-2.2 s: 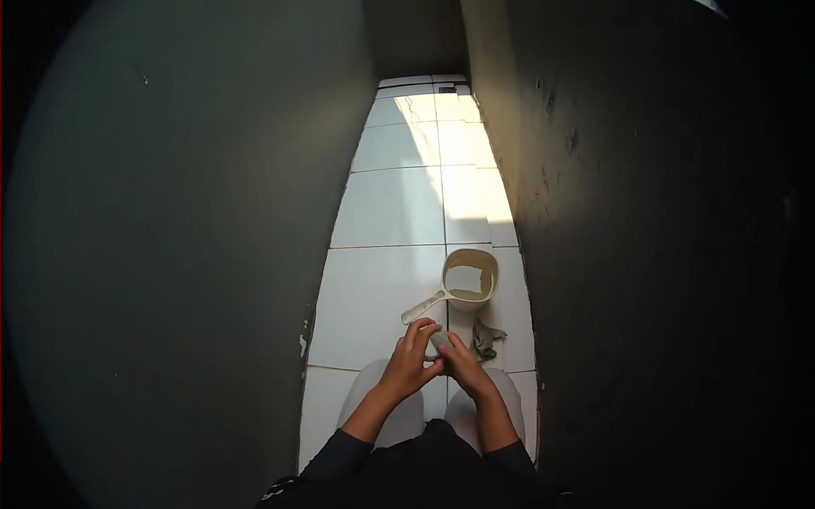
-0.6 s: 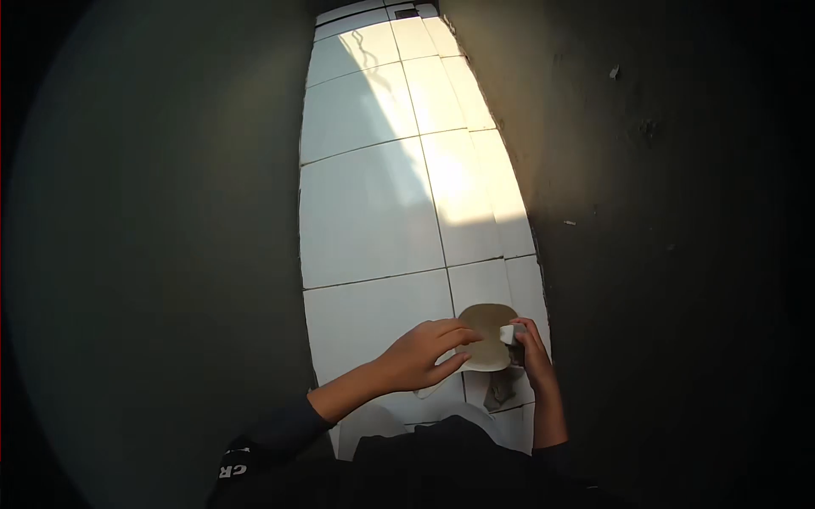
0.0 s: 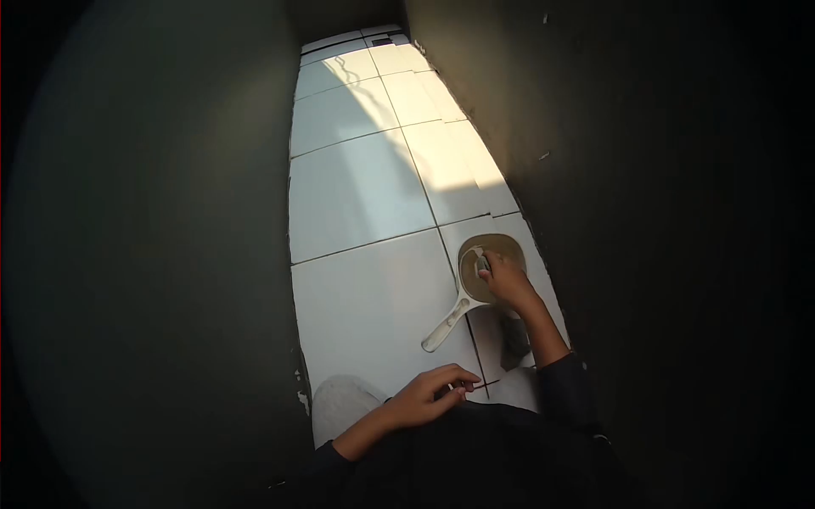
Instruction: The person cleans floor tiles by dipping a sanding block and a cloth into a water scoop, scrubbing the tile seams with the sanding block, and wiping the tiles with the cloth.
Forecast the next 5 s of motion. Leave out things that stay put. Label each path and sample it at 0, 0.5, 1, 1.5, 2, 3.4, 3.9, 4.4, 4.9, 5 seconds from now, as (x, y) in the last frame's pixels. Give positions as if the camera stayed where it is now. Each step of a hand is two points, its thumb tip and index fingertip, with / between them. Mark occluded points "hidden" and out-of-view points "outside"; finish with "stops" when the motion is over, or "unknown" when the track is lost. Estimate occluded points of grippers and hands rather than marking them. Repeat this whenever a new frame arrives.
gray and white sanding block: (483, 260) (505, 292) (491, 279) (502, 272) (536, 268) (573, 259) (642, 363) (647, 402) (621, 352) (607, 334)
white plastic water scoop: (488, 272) (488, 272) (488, 272) (493, 271) (535, 263) stops
left hand: (461, 394)/(478, 385) (455, 414)/(460, 402) (441, 360)/(422, 336) (473, 330)/(462, 322) (512, 316)/(502, 309) (340, 363)/(337, 343) (391, 432)/(389, 401) outside (185, 403)/(182, 373) (202, 401)/(201, 377)
right hand: (482, 273)/(486, 257) (503, 298)/(511, 275) (489, 285)/(493, 269) (497, 280)/(502, 260) (531, 275)/(539, 255) (577, 251)/(572, 244) (661, 352)/(641, 346) (667, 394)/(651, 389) (639, 340)/(619, 333) (625, 324)/(605, 316)

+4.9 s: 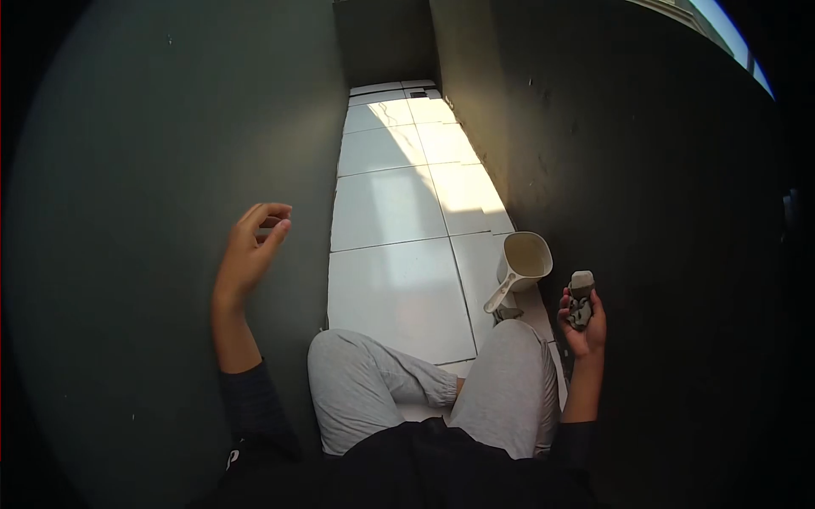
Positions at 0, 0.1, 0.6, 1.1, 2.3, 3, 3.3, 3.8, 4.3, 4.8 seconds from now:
gray and white sanding block: (581, 300) (568, 288) (551, 280) (528, 294) (529, 294) (557, 296) (557, 296) (556, 298) (536, 282) (573, 245)
gray-green cloth: (507, 312) (507, 312) (507, 312) (507, 306) (453, 342) (471, 269) (466, 278) (497, 301) (499, 291) (499, 291)
left hand: (293, 221)/(294, 212) (294, 236)/(296, 228) (432, 337)/(450, 333) (501, 338)/(512, 321) (449, 337)/(445, 335) (464, 256)/(464, 255) (475, 245)/(470, 245) (514, 288)/(513, 280) (321, 172)/(324, 170) (281, 181)/(293, 185)
right hand: (594, 289)/(577, 284) (582, 278)/(564, 274) (565, 272)/(551, 267) (539, 286)/(532, 280) (541, 284)/(532, 280) (568, 290)/(563, 284) (567, 289)/(562, 283) (567, 290)/(562, 285) (550, 274)/(542, 268) (579, 243)/(578, 228)

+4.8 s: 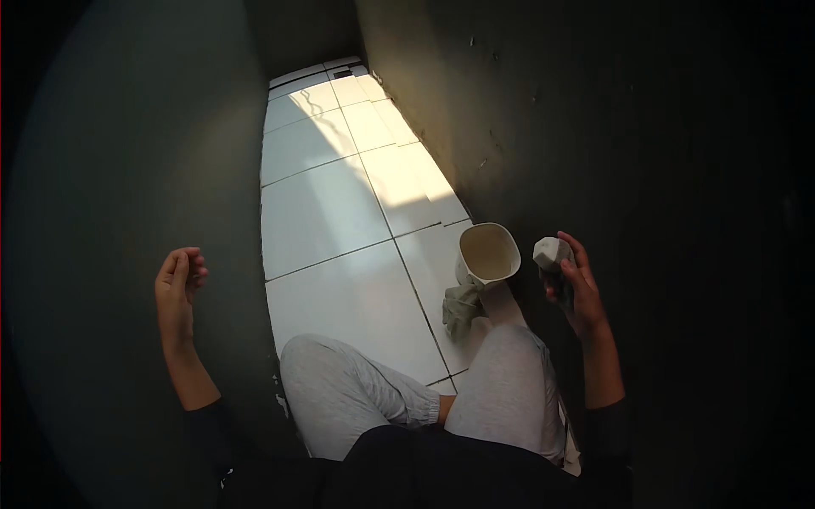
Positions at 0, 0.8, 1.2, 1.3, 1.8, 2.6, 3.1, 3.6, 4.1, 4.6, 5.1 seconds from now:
gray and white sanding block: (553, 261) (412, 265) (409, 270) (402, 256) (403, 255) (411, 259) (402, 249) (404, 254) stops
left hand: (179, 253)/(195, 252) (370, 241)/(373, 244) (372, 233)/(374, 238) (371, 241)/(373, 245) (375, 260)/(370, 260) (380, 265)/(372, 267) stops
right hand: (560, 261)/(555, 237) (407, 265)/(415, 254) (402, 278)/(405, 261) (396, 265)/(399, 250) (398, 266)/(400, 251) (408, 262)/(413, 250) (401, 253)/(404, 244) (403, 259)/(404, 248) stops

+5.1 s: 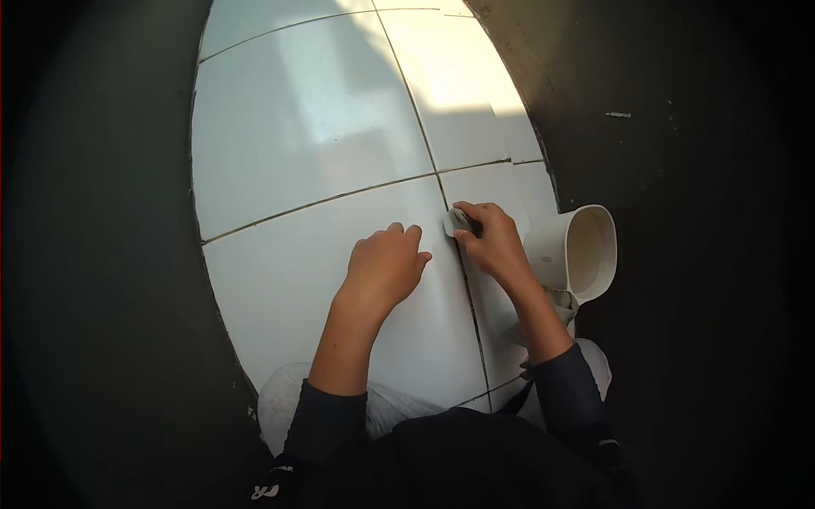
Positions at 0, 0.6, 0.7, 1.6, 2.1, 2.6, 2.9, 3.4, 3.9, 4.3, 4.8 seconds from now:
gray and white sanding block: (462, 224) (463, 236) (468, 249) (451, 186) (448, 183) (448, 178) (464, 243) (463, 245) (453, 213) (492, 257) (482, 246)
right hand: (460, 232)/(460, 206) (461, 240)/(460, 213) (465, 255)/(465, 227) (451, 200)/(451, 174) (450, 195)/(450, 170) (450, 192)/(451, 168) (464, 245)/(465, 220) (464, 247)/(464, 221) (457, 222)/(453, 195) (490, 252)/(490, 235) (473, 247)/(484, 226)

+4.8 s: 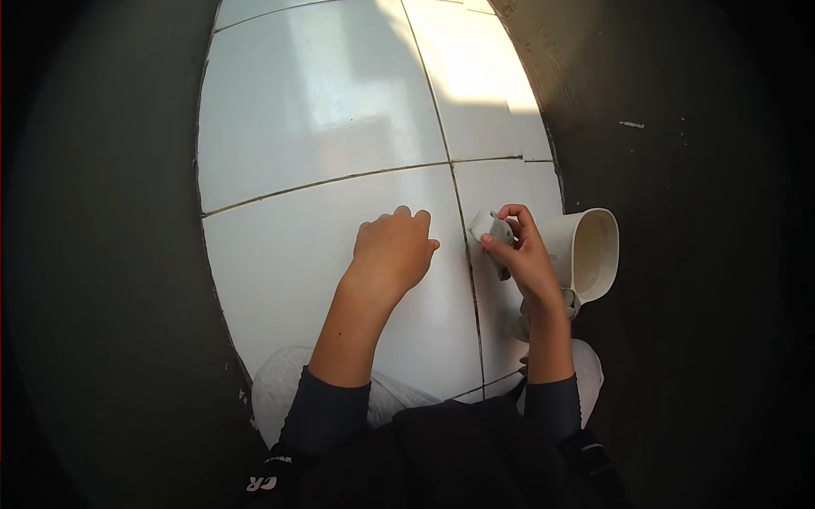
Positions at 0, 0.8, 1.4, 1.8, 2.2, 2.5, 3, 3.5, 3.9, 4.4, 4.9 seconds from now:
gray and white sanding block: (493, 238) (466, 223) (466, 219) (461, 177) (459, 183) (467, 231) (463, 206) (467, 230) (468, 253) (472, 269) (474, 277)
right hand: (485, 238)/(496, 219) (472, 231)/(472, 211) (474, 224)/(471, 206) (468, 190)/(462, 168) (469, 196)/(461, 175) (477, 240)/(472, 221) (474, 222)/(466, 199) (479, 246)/(472, 229) (480, 264)/(475, 246) (482, 281)/(476, 260) (481, 288)/(477, 268)

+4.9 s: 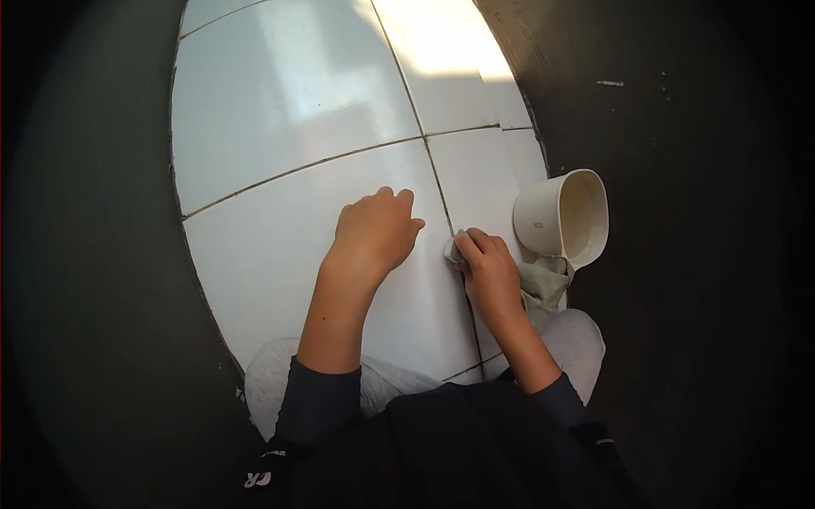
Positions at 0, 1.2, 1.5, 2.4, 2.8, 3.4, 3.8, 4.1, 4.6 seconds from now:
gray and white sanding block: (457, 251) (447, 214) (464, 261) (461, 249) (430, 152) (430, 151) (444, 192) (431, 121) (588, 231)
right hand: (467, 261)/(460, 241) (450, 231)/(452, 205) (460, 269)/(464, 244) (456, 260)/(461, 235) (430, 164)/(434, 142) (430, 163)/(432, 139) (439, 198)/(441, 173) (424, 124)/(430, 107) (590, 229)/(588, 206)

